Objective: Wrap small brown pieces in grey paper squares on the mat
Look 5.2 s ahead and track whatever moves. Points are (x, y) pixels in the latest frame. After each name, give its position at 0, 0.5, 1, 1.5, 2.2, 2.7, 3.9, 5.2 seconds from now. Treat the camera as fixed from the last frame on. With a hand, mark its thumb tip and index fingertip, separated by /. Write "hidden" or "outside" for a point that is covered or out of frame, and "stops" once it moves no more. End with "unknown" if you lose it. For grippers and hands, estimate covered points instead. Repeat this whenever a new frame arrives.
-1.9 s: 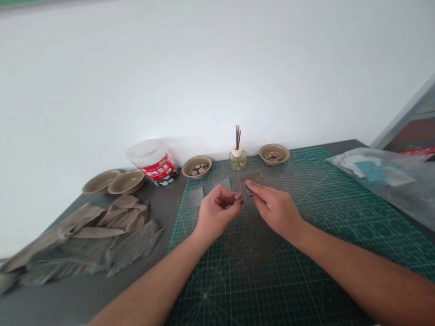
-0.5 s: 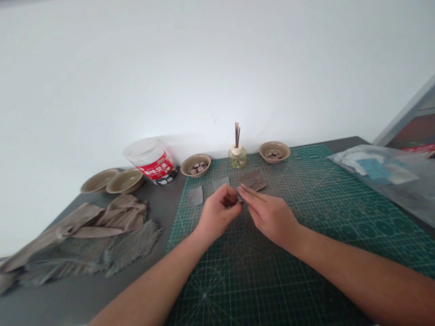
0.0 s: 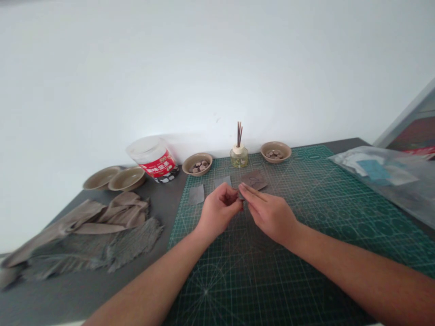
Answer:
small brown piece: (240, 198) (240, 196) (241, 198) (230, 187) (229, 189) (225, 187) hidden (246, 202)
small grey sandpaper square: (244, 197) (246, 195) (245, 196) (257, 190) (257, 202) (258, 201) (248, 211) (253, 214)
left hand: (242, 202)/(235, 203) (243, 201)/(235, 201) (242, 201)/(236, 205) (232, 190)/(224, 194) (231, 191)/(226, 190) (228, 188)/(235, 180) (245, 212)/(248, 208) (246, 211)/(243, 211)
right hand: (251, 204)/(237, 188) (253, 200)/(240, 184) (251, 203)/(238, 187) (256, 195)/(251, 191) (255, 207)/(253, 205) (255, 204)/(255, 203) (255, 215)/(252, 210) (248, 205)/(247, 200)

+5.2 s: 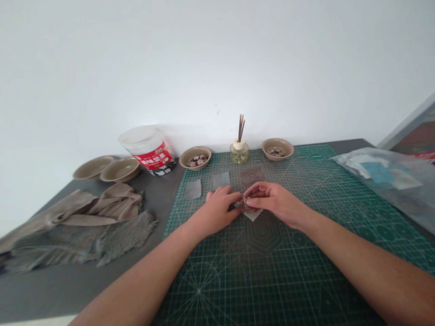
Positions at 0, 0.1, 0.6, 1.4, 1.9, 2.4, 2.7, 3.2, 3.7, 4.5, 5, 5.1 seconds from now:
small brown piece: (245, 200) (246, 201) (251, 208) (254, 223) (253, 221) (258, 217) (256, 218) (259, 217) (245, 220) (253, 216) stops
left hand: (244, 209)/(241, 208) (244, 209)/(243, 206) (246, 211)/(246, 201) (246, 217)/(251, 206) (246, 218)/(251, 206) (247, 218)/(251, 205) (246, 218)/(251, 205) (245, 211)/(252, 206) (243, 208)/(249, 208) (249, 215)/(250, 205) (248, 221)/(251, 205) (248, 222)/(251, 205)
right hand: (247, 203)/(246, 198) (248, 205)/(246, 202) (254, 215)/(252, 212) (259, 226)/(259, 229) (259, 226)/(260, 229) (262, 223)/(263, 224) (264, 225)/(264, 227) (263, 223)/(264, 224) (251, 224)/(251, 226) (259, 220)/(259, 220) (263, 223)/(263, 224) (263, 224)/(263, 224)

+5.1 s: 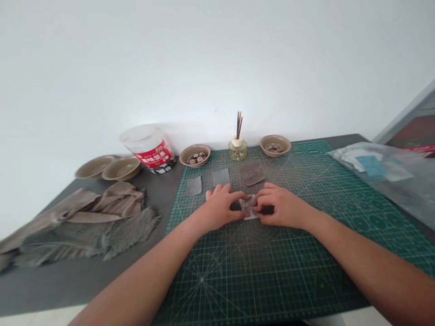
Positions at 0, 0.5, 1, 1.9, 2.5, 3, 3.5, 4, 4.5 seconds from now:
small brown piece: (254, 210) (252, 202) (247, 195) (253, 190) (250, 202) (251, 201) (252, 194) (254, 195) (252, 206)
left hand: (247, 215)/(250, 199) (248, 215)/(247, 195) (248, 216)/(239, 195) (235, 219)/(247, 226) (237, 209)/(249, 208) (241, 210)/(246, 213) (241, 209)/(250, 211) (243, 209)/(252, 211) (240, 209)/(247, 213)
right hand: (262, 217)/(262, 217) (254, 209)/(257, 209) (251, 204)/(252, 204) (257, 194)/(255, 191) (255, 207)/(253, 204) (254, 207)/(255, 206) (256, 201)/(256, 201) (257, 203)/(257, 203) (259, 212)/(260, 213)

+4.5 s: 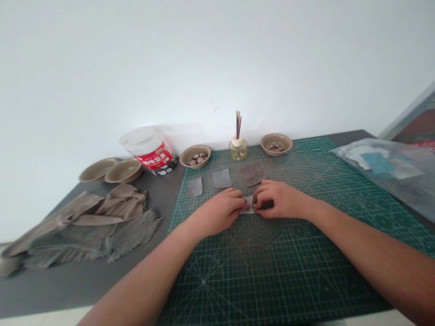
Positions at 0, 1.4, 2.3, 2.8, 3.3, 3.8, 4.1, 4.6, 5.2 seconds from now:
small brown piece: (254, 206) (257, 206) (252, 204) (252, 204) (256, 198) (254, 207) (252, 199) (258, 201) (246, 199)
left hand: (241, 210)/(248, 214) (240, 214)/(247, 216) (240, 217)/(244, 218) (241, 218)/(247, 217) (241, 218)/(247, 217) (240, 218)/(245, 218) (240, 219)/(247, 216) (240, 219)/(247, 217) (244, 205)/(248, 201)
right hand: (260, 213)/(261, 214) (261, 211)/(261, 211) (258, 210)/(258, 209) (258, 207)/(259, 207) (260, 206)/(262, 205) (260, 212)/(261, 211) (258, 205)/(261, 204) (260, 207)/(262, 207) (248, 205)/(251, 195)

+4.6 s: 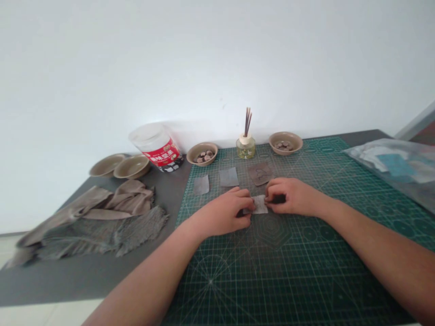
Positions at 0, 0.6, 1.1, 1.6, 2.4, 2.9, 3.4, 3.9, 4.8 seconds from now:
small brown piece: (266, 201) (254, 198) (241, 183) (241, 184) (243, 184) (241, 185) (240, 182) (242, 182) (251, 190)
small grey sandpaper square: (260, 205) (253, 207) (255, 204) (263, 200) (256, 197) (257, 194) (269, 193) (267, 193) (263, 192)
left hand: (248, 219)/(255, 217) (253, 205)/(257, 201) (241, 186)/(237, 185) (242, 188)/(241, 186) (243, 188)/(244, 185) (243, 188)/(242, 186) (243, 185)/(241, 182) (245, 185)/(242, 183) (254, 195)/(251, 191)
right hand: (269, 208)/(271, 207) (257, 204)/(259, 195) (256, 214)/(253, 198) (267, 202)/(266, 200) (263, 203)/(264, 200) (264, 196)/(265, 196) (266, 198)/(264, 196) (267, 197)/(266, 197) (260, 194)/(261, 193)

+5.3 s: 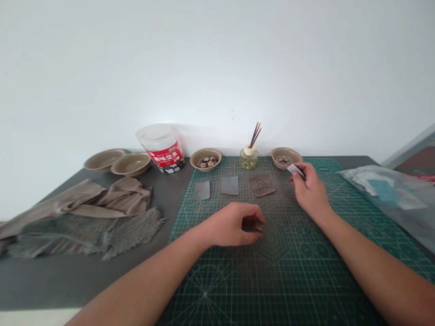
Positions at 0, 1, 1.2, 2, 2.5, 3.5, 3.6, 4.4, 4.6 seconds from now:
small brown piece: (260, 228) (261, 232) (260, 229) (252, 203) (249, 193) (252, 199) stops
small grey sandpaper square: (296, 171) hidden hidden (289, 186) stops
larger brown sandpaper with pale back: (262, 185) (262, 185) (259, 184) (265, 206) (273, 200) (266, 200) (265, 201) stops
left hand: (260, 238)/(265, 230) (259, 243)/(263, 236) (260, 239)/(262, 231) (258, 210)/(252, 200) (253, 200)/(246, 193) (257, 207)/(254, 199) (257, 206)/(253, 199) stops
right hand: (292, 174)/(291, 166) (262, 198)/(263, 183) (260, 196)/(261, 187) (261, 202)/(265, 201) (265, 198)/(265, 194) (259, 212)/(255, 204) (258, 212)/(254, 201) (260, 211)/(253, 201) (261, 210)/(253, 205)

